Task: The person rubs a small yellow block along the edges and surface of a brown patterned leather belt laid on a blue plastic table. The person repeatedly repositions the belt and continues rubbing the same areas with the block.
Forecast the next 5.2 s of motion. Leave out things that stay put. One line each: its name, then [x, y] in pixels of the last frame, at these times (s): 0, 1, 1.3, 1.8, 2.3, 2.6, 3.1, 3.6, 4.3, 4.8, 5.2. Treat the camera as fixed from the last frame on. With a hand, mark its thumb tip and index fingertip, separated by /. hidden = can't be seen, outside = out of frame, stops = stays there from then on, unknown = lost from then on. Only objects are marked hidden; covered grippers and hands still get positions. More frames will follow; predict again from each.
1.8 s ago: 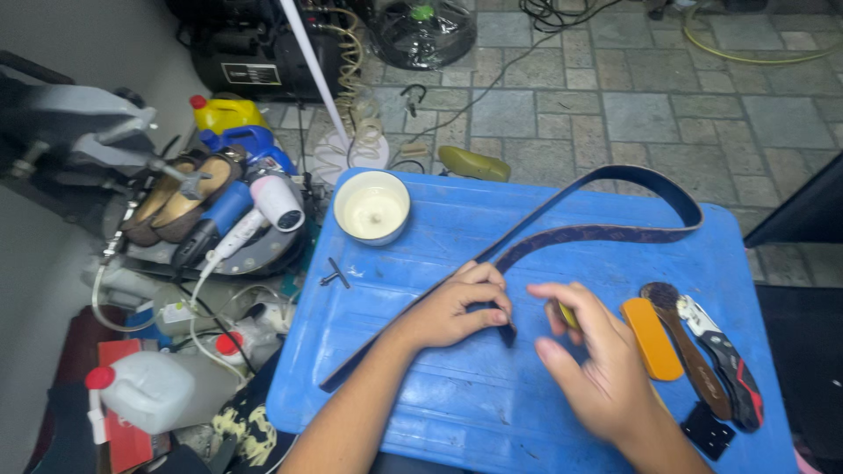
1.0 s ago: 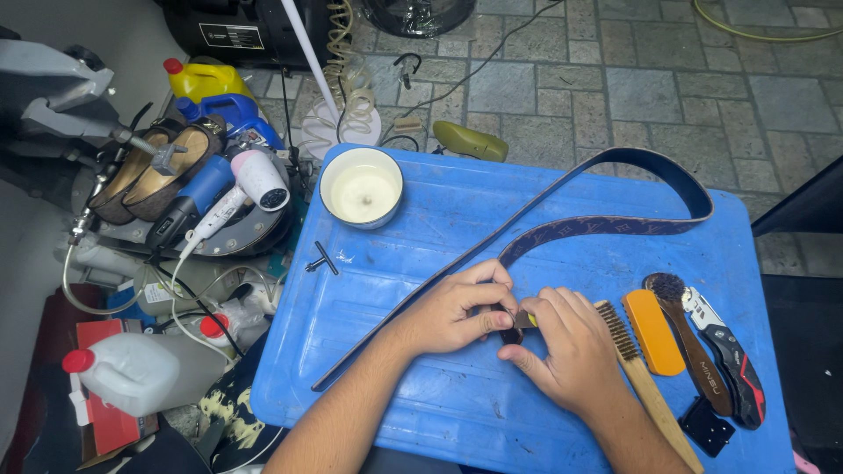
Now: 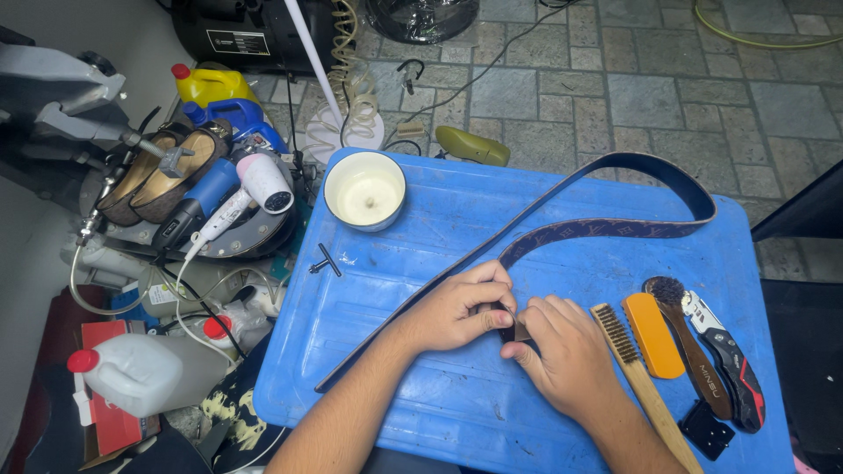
small yellow block tool: [523, 325] [525, 322] [523, 326] [535, 315] [541, 312] [541, 312] [538, 314] [537, 317] [533, 320] [540, 319] [538, 332]
right hand: [497, 352]/[522, 328] [499, 350]/[528, 321] [500, 347]/[525, 327] [506, 342]/[532, 306] [503, 345]/[538, 307] [514, 335]/[537, 304] [513, 337]/[533, 308] [513, 335]/[531, 311] [514, 337]/[527, 319] [517, 336]/[528, 316] [533, 339]/[530, 329]

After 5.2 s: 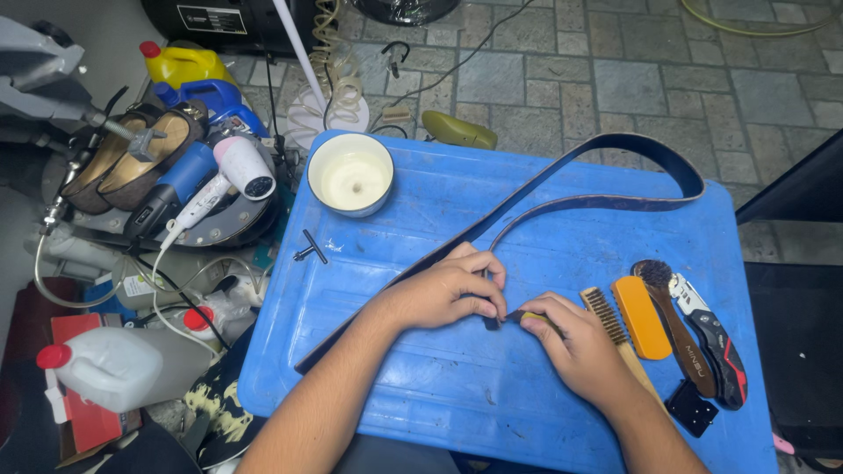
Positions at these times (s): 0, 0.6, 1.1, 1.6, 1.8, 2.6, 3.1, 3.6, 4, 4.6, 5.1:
brown patterned leather belt: [580, 201] [575, 201] [576, 201] [578, 201] [576, 200] [583, 196] [582, 205] [588, 214] [585, 188] [568, 171] [567, 169]
small yellow block tool: [529, 317] [510, 320] [505, 324] [508, 321] [509, 322] hidden hidden [561, 316] [532, 316] [520, 309] [519, 307]
left hand: [493, 322]/[501, 318] [490, 317]/[497, 316] [492, 317]/[497, 317] [493, 319]/[498, 317] [498, 320]/[503, 317] [487, 320]/[501, 317] [490, 328]/[505, 317] [513, 292]/[505, 288] [504, 287]/[504, 288] [498, 281]/[499, 284] [498, 278]/[505, 277]
right hand: [524, 324]/[521, 314] [514, 327]/[513, 317] [509, 334]/[508, 324] [511, 328]/[512, 317] [513, 326]/[513, 318] [659, 468]/[638, 407] [646, 464]/[600, 427] [547, 321]/[539, 272] [515, 329]/[518, 270] [504, 318]/[507, 265] [503, 314]/[509, 262]

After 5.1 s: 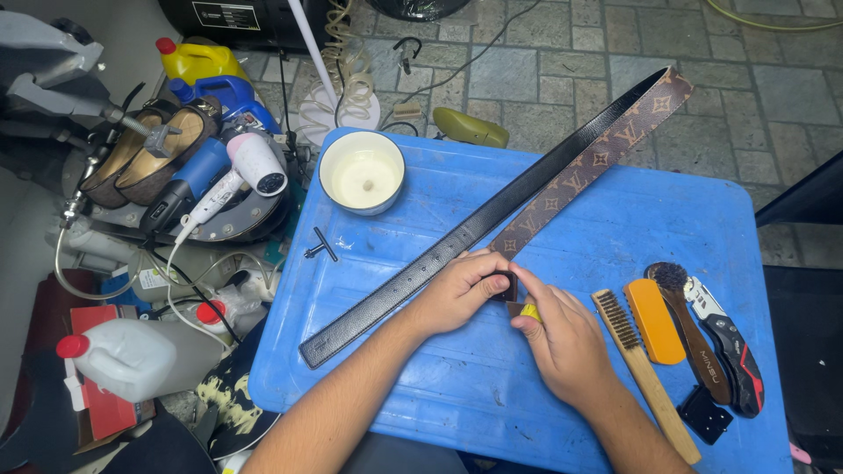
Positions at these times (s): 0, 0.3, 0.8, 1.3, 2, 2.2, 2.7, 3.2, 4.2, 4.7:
small yellow block tool: [528, 312] [526, 311] [535, 305] [534, 308] [534, 307] [534, 307] [537, 306] [537, 306] [544, 300] [543, 313]
right hand: [511, 318]/[518, 267] [512, 318]/[519, 266] [525, 308]/[524, 264] [522, 319]/[525, 261] [519, 313]/[523, 266] [520, 312]/[524, 266] [523, 315]/[526, 269] [520, 313]/[524, 270] [530, 305]/[527, 278] [529, 321]/[527, 271]

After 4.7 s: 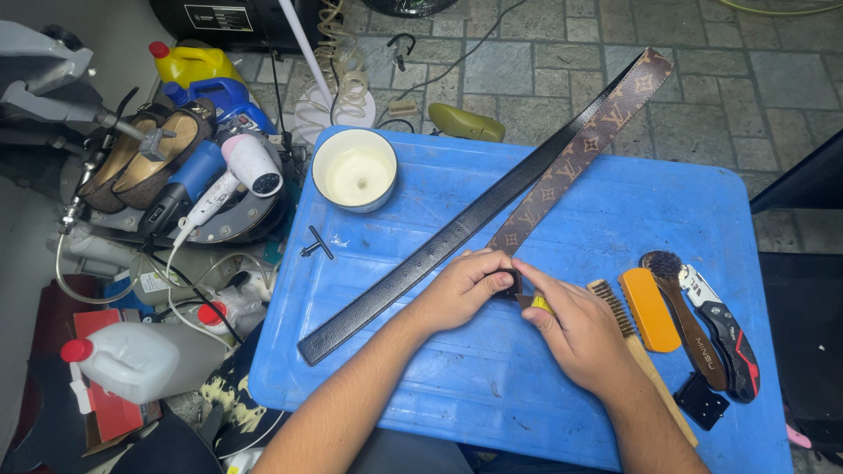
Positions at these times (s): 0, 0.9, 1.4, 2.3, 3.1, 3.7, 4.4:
small yellow block tool: [539, 303] [539, 299] [540, 300] [539, 298] [539, 298] [537, 281] [549, 292]
left hand: [512, 280]/[513, 280] [515, 277]/[516, 275] [514, 277]/[512, 281] [510, 275]/[514, 277] [514, 279]/[514, 280] [524, 294]/[517, 290] [509, 280]/[512, 285]
right hand: [525, 311]/[522, 261] [524, 305]/[522, 262] [527, 307]/[523, 264] [525, 303]/[521, 262] [527, 307]/[522, 267] [528, 287]/[528, 273] [511, 319]/[538, 286]

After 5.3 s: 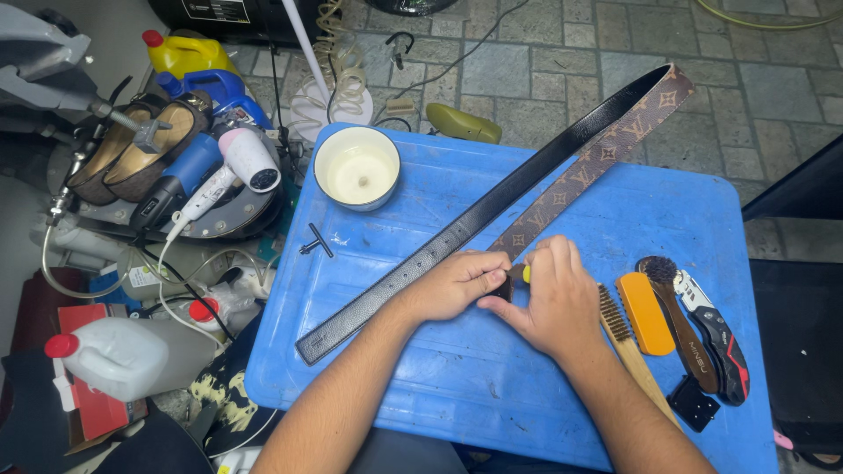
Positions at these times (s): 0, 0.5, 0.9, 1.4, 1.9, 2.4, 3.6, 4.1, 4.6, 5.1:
brown patterned leather belt: [586, 170] [586, 168] [585, 168] [587, 168] [588, 169] [591, 170] [591, 169] [591, 168] [598, 179] [596, 185]
small yellow block tool: [526, 274] [527, 270] [517, 270] [521, 271] [524, 271] [521, 270] hidden hidden [534, 290] [524, 299]
right hand: [478, 303]/[532, 268] [480, 285]/[529, 266] [488, 272]/[525, 277] [488, 273]/[520, 281] [484, 279]/[526, 272] [489, 274]/[528, 276] [493, 273]/[524, 279] [493, 288]/[523, 276] [516, 300]/[517, 289] [493, 314]/[515, 296]

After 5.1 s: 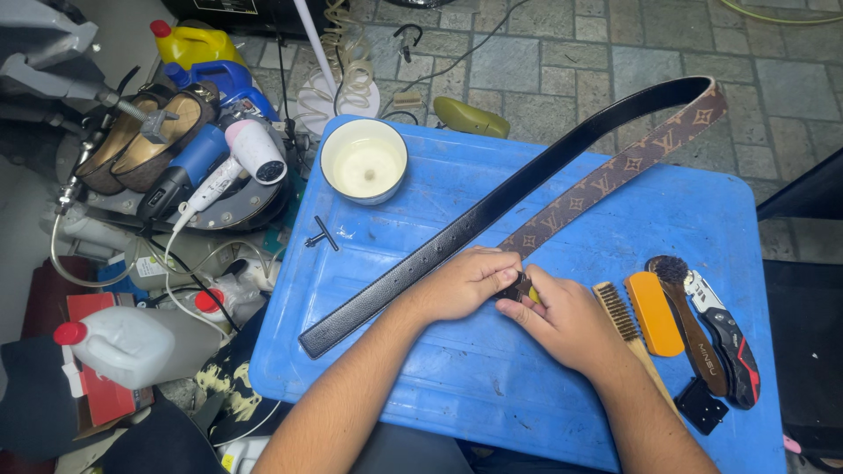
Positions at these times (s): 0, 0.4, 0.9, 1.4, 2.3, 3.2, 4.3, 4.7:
right hand: [500, 309]/[523, 291] [498, 305]/[511, 287] [498, 310]/[530, 293] [500, 306]/[512, 287] [501, 302]/[517, 290] [500, 318]/[542, 294] [497, 319]/[525, 292] [496, 319]/[523, 294]

